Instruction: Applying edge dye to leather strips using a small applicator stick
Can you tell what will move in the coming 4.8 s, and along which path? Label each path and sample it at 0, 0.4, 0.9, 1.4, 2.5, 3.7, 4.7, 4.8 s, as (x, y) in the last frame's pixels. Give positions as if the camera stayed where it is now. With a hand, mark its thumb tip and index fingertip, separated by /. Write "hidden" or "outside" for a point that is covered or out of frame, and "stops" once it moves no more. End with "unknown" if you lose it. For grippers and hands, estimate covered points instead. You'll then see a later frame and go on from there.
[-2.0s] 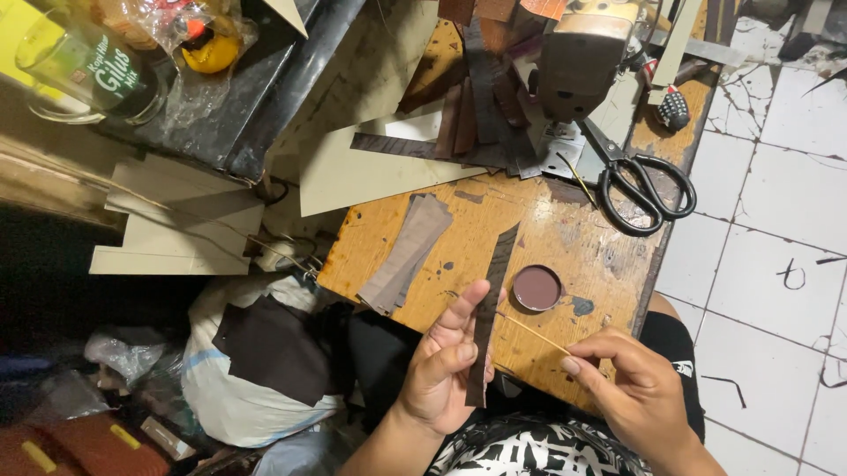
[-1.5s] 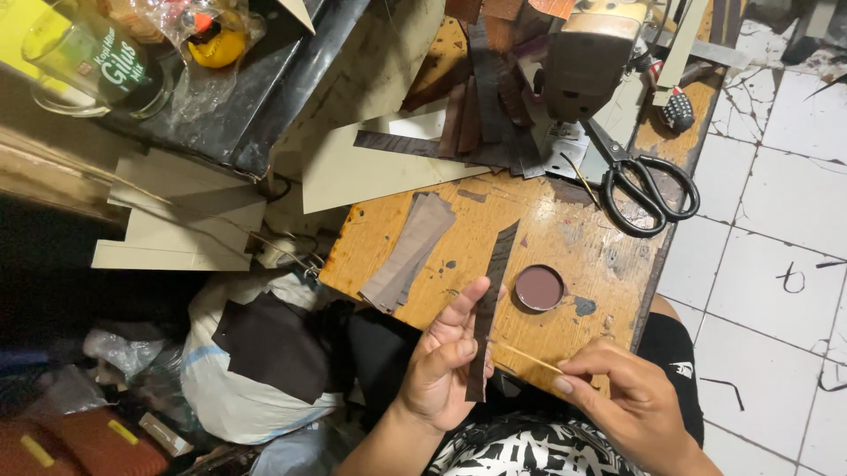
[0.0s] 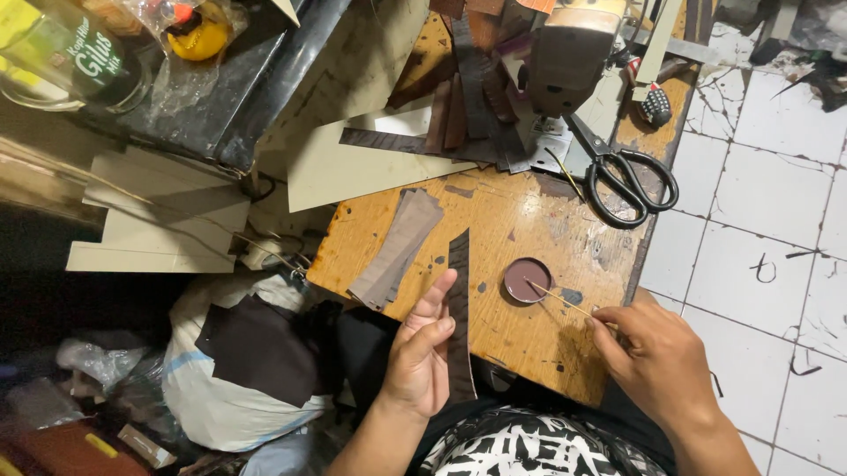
dark brown textured leather strip: (459, 315) (469, 326) (472, 336) (470, 340) (469, 336) (465, 342) (469, 361) (468, 361)
thin wooden applicator stick: (566, 303) (569, 322) (540, 340) (533, 356) (562, 299) (569, 310) (547, 331) (541, 345)
left hand: (449, 323)/(451, 275) (460, 326)/(465, 279) (467, 337)/(474, 284) (466, 340)/(475, 286) (458, 322)/(460, 281) (464, 324)/(465, 280) (471, 342)/(478, 290) (470, 343)/(478, 289)
right hand: (596, 324)/(596, 322) (602, 342)/(598, 335) (576, 361)/(574, 344) (568, 375)/(568, 366) (593, 326)/(594, 326) (605, 333)/(601, 336) (580, 355)/(581, 346) (576, 366)/(576, 359)

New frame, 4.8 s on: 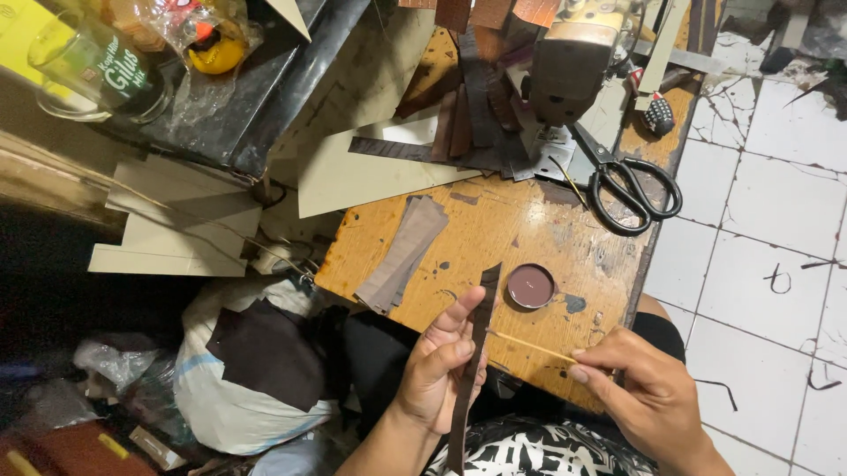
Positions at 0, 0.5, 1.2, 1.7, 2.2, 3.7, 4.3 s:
thin wooden applicator stick: (541, 349) (538, 358) (570, 303) (572, 308) (562, 326) (575, 305) (571, 307)
left hand: (471, 346)/(481, 294) (470, 352)/(479, 296) (465, 328)/(469, 290) (467, 331)/(467, 289) (466, 340)/(475, 296) (461, 343)/(471, 295) (459, 340)/(469, 293)
right hand: (575, 370)/(576, 363) (572, 379)/(572, 370) (606, 330)/(605, 327) (604, 332)/(604, 327) (599, 352)/(599, 345) (608, 329)/(608, 325) (604, 329)/(601, 329)

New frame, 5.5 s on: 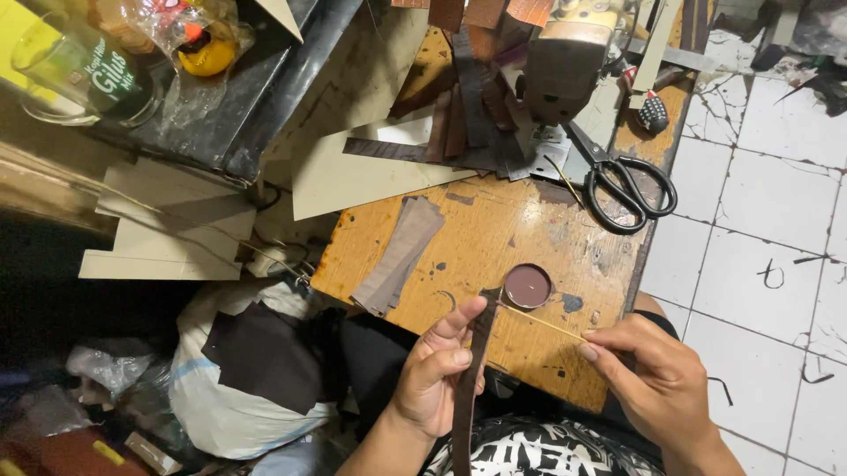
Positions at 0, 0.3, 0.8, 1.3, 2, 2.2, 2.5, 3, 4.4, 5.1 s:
dark brown textured leather strip: (467, 378) (467, 379) (467, 380) (466, 381) (468, 379) (469, 379) (470, 377) (464, 368) (442, 306) (433, 307)
thin wooden applicator stick: (547, 325) (553, 313) (552, 315) (546, 319) (527, 360) (532, 340) (528, 344) (512, 383) (549, 355) (576, 306)
left hand: (467, 355)/(482, 303) (466, 357)/(480, 305) (466, 358)/(481, 306) (467, 360)/(483, 306) (470, 353)/(482, 299) (470, 353)/(482, 299) (470, 351)/(479, 296) (464, 340)/(470, 289) (422, 303)/(407, 263) (412, 304)/(390, 266)
right hand: (585, 349)/(585, 342) (588, 340)/(589, 336) (586, 341)/(584, 335) (572, 344)/(575, 340) (551, 376)/(554, 370) (556, 364)/(558, 362) (553, 364)/(555, 365) (534, 398)/(539, 392) (573, 381)/(577, 378) (599, 336)/(601, 334)

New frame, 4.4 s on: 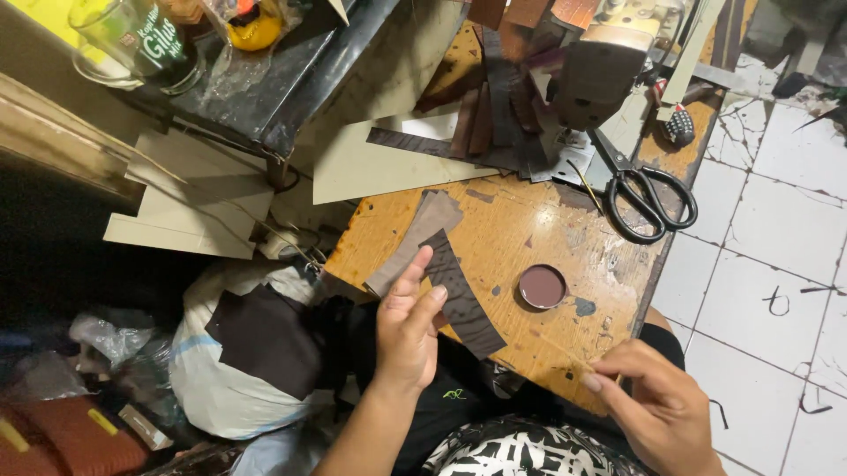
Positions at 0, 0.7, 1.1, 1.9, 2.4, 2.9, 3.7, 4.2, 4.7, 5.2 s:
dark brown textured leather strip: (459, 296) (450, 296) (446, 297) (437, 313) (450, 326) (474, 346) (473, 353) (476, 352) stops
thin wooden applicator stick: (565, 352) (593, 307) (581, 306) (578, 309) (585, 313) (547, 351) (541, 349) (545, 346) (541, 361) (545, 353)
left hand: (441, 291)/(427, 251) (431, 291)/(411, 252) (422, 285)/(408, 251) (419, 288)/(429, 276) (437, 300)/(446, 280) (469, 322)/(479, 298) (474, 329)/(482, 304) (480, 329)/(487, 304) (480, 322)/(488, 297) (483, 323)/(490, 298)
right hand: (588, 378)/(592, 376) (614, 338)/(616, 336) (610, 336)/(610, 331) (606, 335)/(609, 329) (620, 344)/(619, 340) (589, 374)/(592, 358) (579, 373)/(581, 358) (582, 368)/(586, 359) (579, 379)/(580, 369) (579, 374)/(587, 365)

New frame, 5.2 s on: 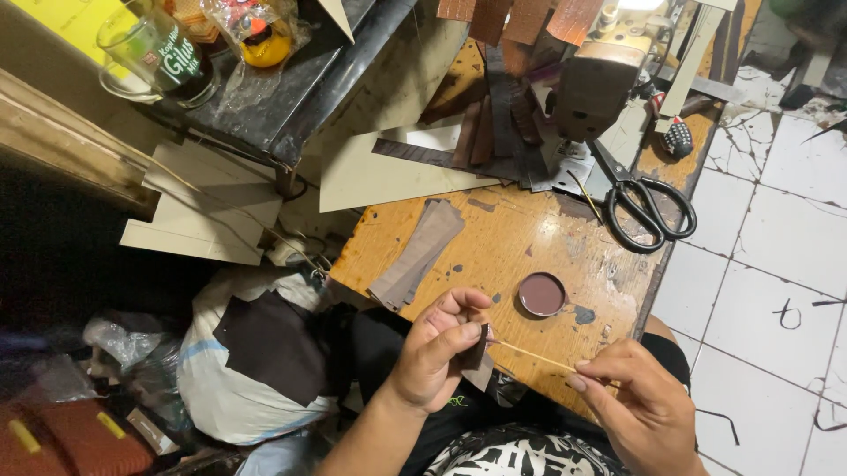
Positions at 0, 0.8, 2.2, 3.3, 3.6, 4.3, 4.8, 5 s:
thin wooden applicator stick: (540, 358) (532, 375) (581, 319) (553, 371) (538, 370) (535, 370) (536, 356) (536, 368)
left hand: (479, 328)/(487, 303) (472, 325)/(480, 299) (464, 317)/(471, 295) (474, 320)/(480, 297) (475, 323)/(481, 300) (473, 324)/(480, 301) (478, 330)/(484, 306) (480, 331)/(486, 306)
right hand: (573, 380)/(581, 371) (564, 394)/(573, 386) (607, 344)/(612, 342) (594, 390)/(600, 383) (580, 388)/(585, 384) (574, 390)/(578, 383) (573, 379)/(571, 375) (572, 382)/(570, 378)

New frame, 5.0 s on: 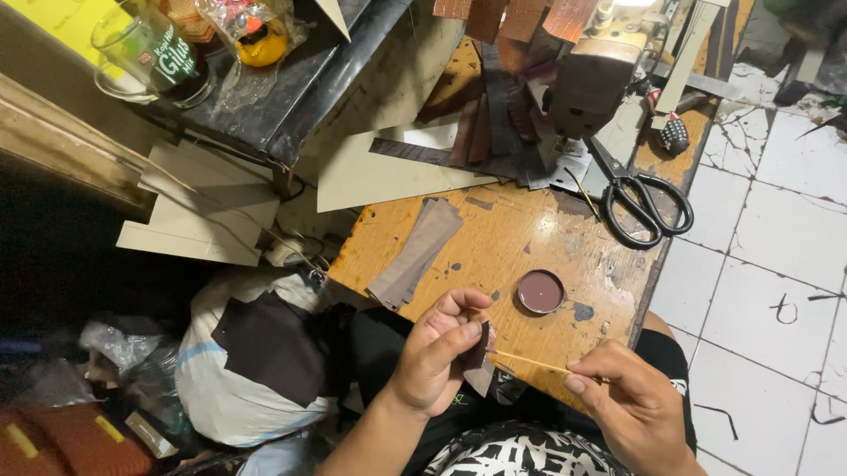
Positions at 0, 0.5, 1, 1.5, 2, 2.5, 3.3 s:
dark brown textured leather strip: (478, 357) (481, 360) (480, 353) (480, 344) (478, 345) (476, 331) (439, 212)
thin wooden applicator stick: (536, 364) (543, 344) (528, 364) (533, 362) (552, 329) (566, 308) (616, 278)
left hand: (479, 328)/(485, 303) (483, 333)/(490, 307) (479, 324)/(483, 299) (470, 317)/(469, 294) (468, 309)/(474, 289) (461, 306)/(470, 275) (426, 219)/(421, 179)
right hand: (571, 378)/(570, 373) (579, 367)/(577, 361) (553, 387)/(559, 382) (563, 388)/(565, 381) (572, 358)/(574, 355) (584, 343)/(587, 338) (619, 312)/(610, 314)

